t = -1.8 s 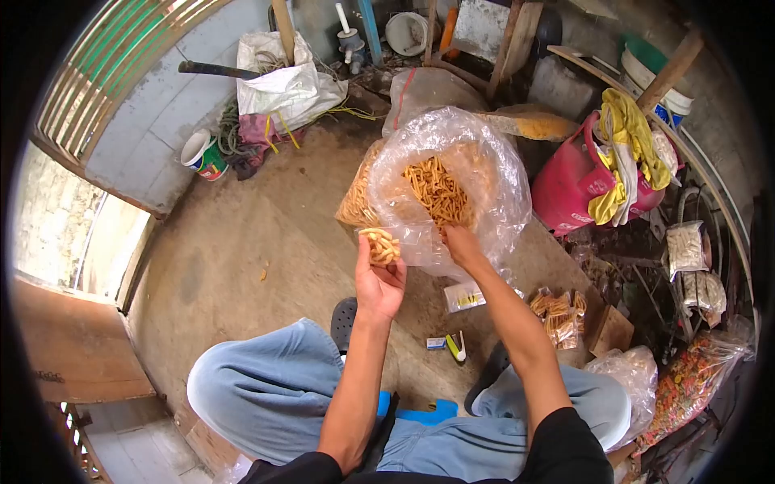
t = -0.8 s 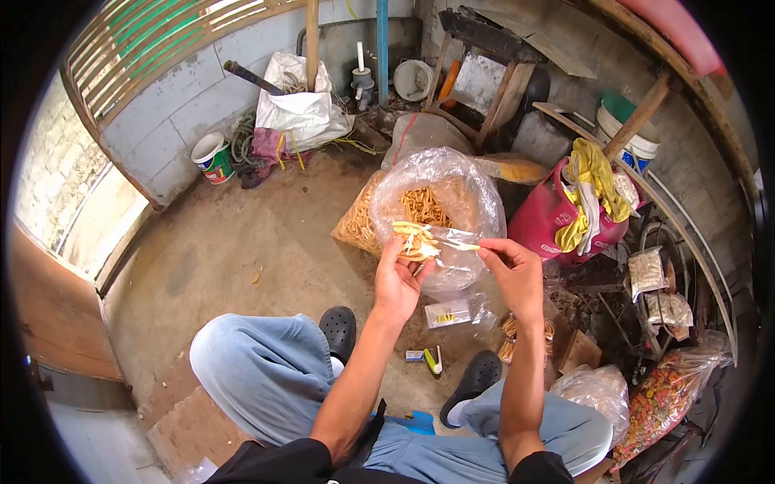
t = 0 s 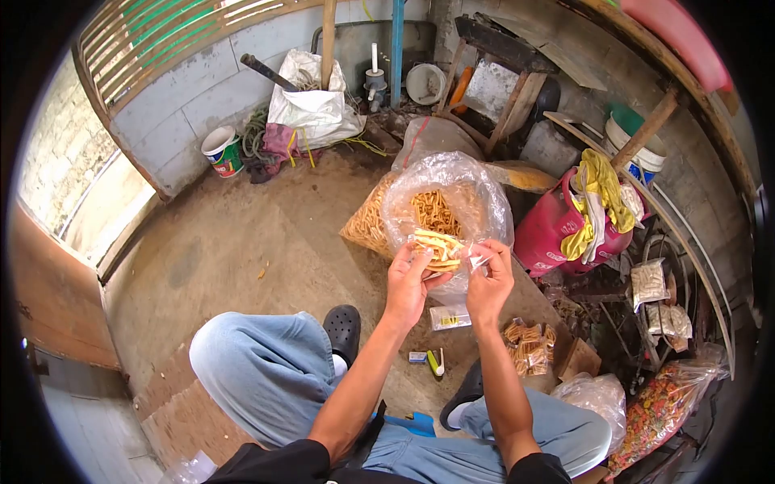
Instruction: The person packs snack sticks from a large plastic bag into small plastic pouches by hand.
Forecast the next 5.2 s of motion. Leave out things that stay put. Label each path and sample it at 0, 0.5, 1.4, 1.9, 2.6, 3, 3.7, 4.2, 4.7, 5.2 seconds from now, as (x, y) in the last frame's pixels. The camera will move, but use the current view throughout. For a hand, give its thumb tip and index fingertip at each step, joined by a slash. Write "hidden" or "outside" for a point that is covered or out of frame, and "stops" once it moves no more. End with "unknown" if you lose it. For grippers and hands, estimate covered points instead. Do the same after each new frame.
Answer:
clear pouch of snack sticks: (437, 250) (439, 252) (428, 256) (412, 251) (420, 245) (434, 252) (448, 262) (443, 266) (433, 262) (439, 260)
yellow snack stick: hidden hidden hidden hidden hidden (499, 229) (470, 252) hidden hidden hidden
left hand: (427, 250)/(428, 238) (432, 253)/(432, 241) (421, 247)/(428, 244) (409, 246)/(412, 243) (407, 236)/(416, 234) (410, 235)/(429, 237) (416, 241)/(441, 239) (424, 247)/(441, 244) (433, 253)/(433, 242) (424, 250)/(428, 240)
right hand: (470, 256)/(472, 249) (467, 253)/(466, 246) (460, 257)/(452, 250) (459, 248)/(457, 244) (451, 249)/(450, 250) (521, 229)/(515, 225) (493, 257)/(493, 247) (469, 258)/(470, 249) (479, 254)/(455, 250) (477, 254)/(471, 249)

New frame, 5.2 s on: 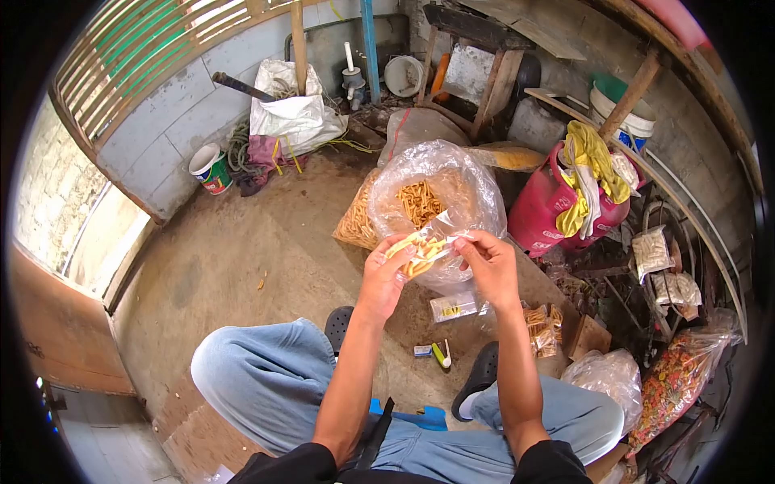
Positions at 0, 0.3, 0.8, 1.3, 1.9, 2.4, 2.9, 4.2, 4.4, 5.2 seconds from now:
clear pouch of snack sticks: (423, 253) (438, 273) (440, 286) (438, 284) (432, 275) (437, 291) stops
left hand: (406, 245)/(411, 234) (433, 263)/(438, 249) (436, 253)/(450, 261) (440, 265)/(441, 263) (429, 251)/(434, 252) (438, 254)/(443, 253) (429, 247)/(438, 257) (427, 246)/(440, 254) (423, 249)/(433, 257) (444, 258)/(441, 251)
right hand: (460, 242)/(454, 238) (462, 247)/(457, 243) (460, 255)/(456, 254) (463, 236)/(460, 235) (439, 253)/(435, 250) (443, 262)/(439, 254) (451, 267)/(445, 253) (455, 263)/(453, 262) stops

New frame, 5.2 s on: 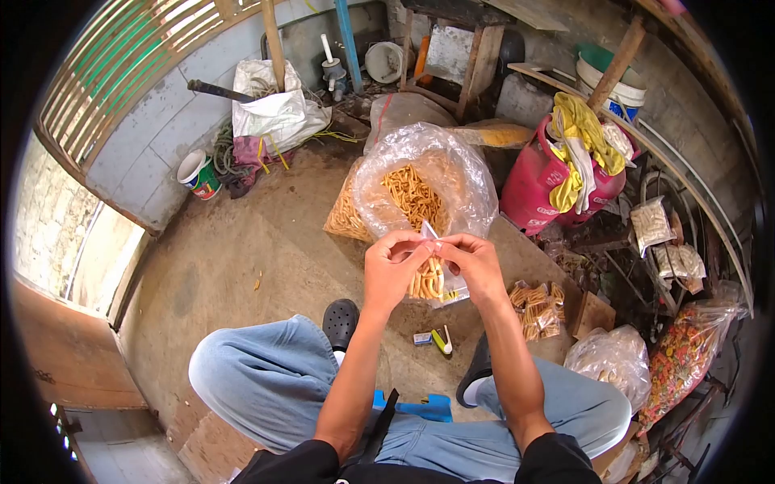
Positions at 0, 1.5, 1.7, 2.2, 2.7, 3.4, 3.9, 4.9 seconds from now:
right hand: (438, 245)/(437, 245) (442, 251)/(436, 235) (435, 264)/(432, 240) (439, 248)/(435, 244) (433, 247)/(431, 246) (432, 250)/(427, 248) (436, 245)/(431, 246) (439, 251)/(428, 237)

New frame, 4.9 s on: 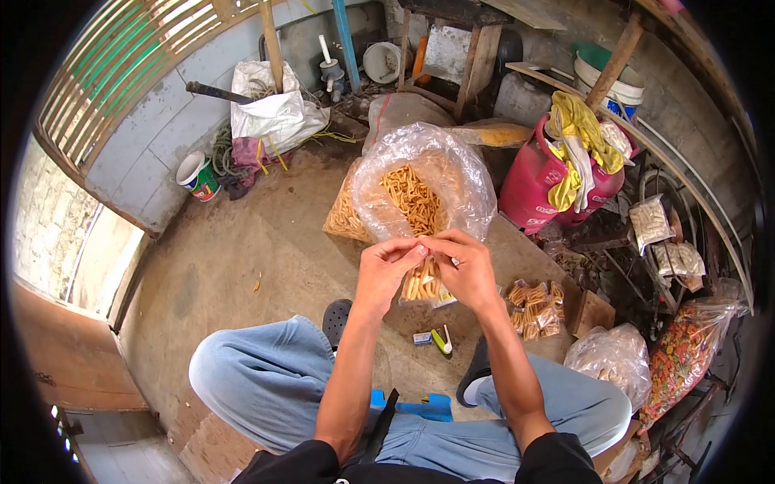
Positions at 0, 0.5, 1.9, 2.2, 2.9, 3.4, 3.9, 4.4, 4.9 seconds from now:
clear pouch of snack sticks: (423, 281) (425, 280) (424, 277) (428, 277) (429, 280) (426, 290) (431, 309) (437, 300) (436, 296)
lime green stapler: (442, 340) (442, 340) (442, 340) (442, 340) (442, 340) (442, 340) (449, 323) (471, 293) (459, 295)
left hand: (421, 249)/(422, 242) (427, 252)/(430, 245) (420, 249)/(426, 244) (427, 253)/(432, 248) (427, 253)/(428, 254) (423, 265)/(425, 266) (433, 291)/(430, 290) (438, 288)/(435, 285) (438, 291)/(437, 286)
right hand: (438, 251)/(426, 236) (437, 250)/(433, 248) (443, 255)/(431, 245) (440, 246)/(434, 243) (440, 254)/(440, 250) (433, 307)/(447, 298) (440, 333)/(445, 322) (464, 310)/(456, 286) (452, 312)/(453, 294)

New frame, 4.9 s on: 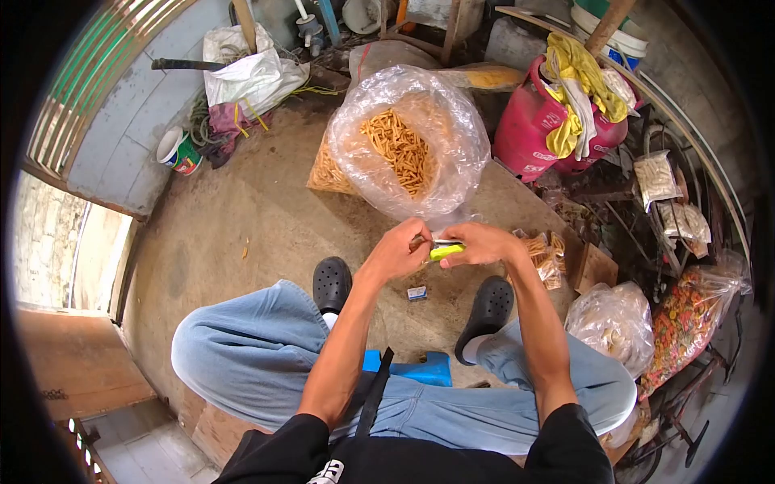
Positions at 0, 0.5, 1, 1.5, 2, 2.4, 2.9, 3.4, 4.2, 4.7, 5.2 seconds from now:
clear pouch of snack sticks: (420, 250) (416, 257) (415, 250) (418, 249) (428, 248) (524, 247) stops
lime green stapler: (446, 249) (444, 245) (446, 273) (439, 291) stops
left hand: (427, 244)/(426, 238) (426, 242)/(424, 238) (416, 230)/(422, 230) (423, 225)/(426, 229) (424, 231)/(423, 232) (407, 223)/(413, 227) (411, 226)/(414, 231) (401, 225)/(399, 227) (406, 236)/(399, 235) (409, 234)/(403, 235) (406, 231)/(406, 236)
right hand: (443, 267)/(445, 247) (438, 260)/(438, 242) (438, 284)/(444, 266) (434, 289)/(444, 280) (424, 257)/(423, 247) (516, 253)/(521, 251) (534, 260)/(525, 270) (470, 244)/(471, 236) (444, 241)/(441, 236) (444, 257)/(442, 255) (449, 221)/(446, 222)

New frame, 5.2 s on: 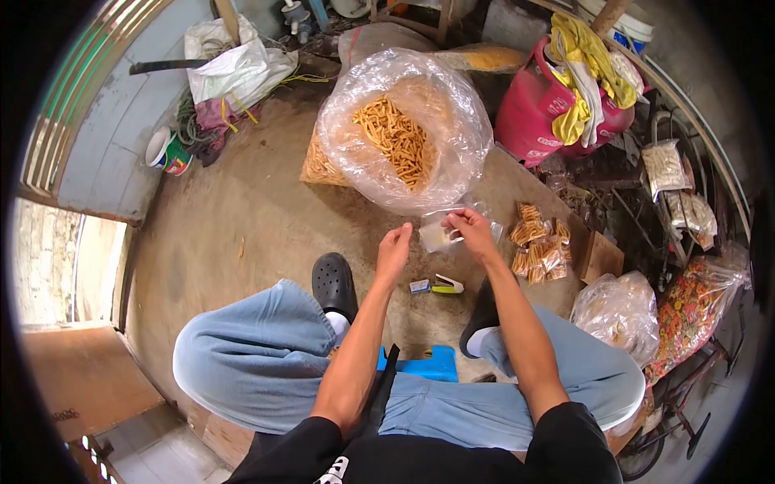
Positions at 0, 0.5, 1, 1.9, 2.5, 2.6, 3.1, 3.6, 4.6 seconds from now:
empty clear plastic pouch: (441, 231) (436, 236) (413, 239) (428, 166) (408, 224) (418, 227) (442, 228) (434, 234) (374, 196)
left hand: (406, 226)/(406, 230) (424, 230)/(432, 232) (408, 229)/(410, 230) (414, 149)/(431, 149) (397, 216)/(376, 214) (404, 217)/(391, 212) (427, 207)/(439, 189) (418, 198)/(426, 183) (319, 163)/(348, 176)
right hand: (451, 215)/(448, 215) (448, 229)/(445, 231) (464, 243)/(463, 240) (451, 155)/(453, 125) (436, 222)/(434, 177) (438, 220)/(437, 174) (466, 207)/(474, 160) (455, 223)/(472, 232) (413, 242)/(419, 238)

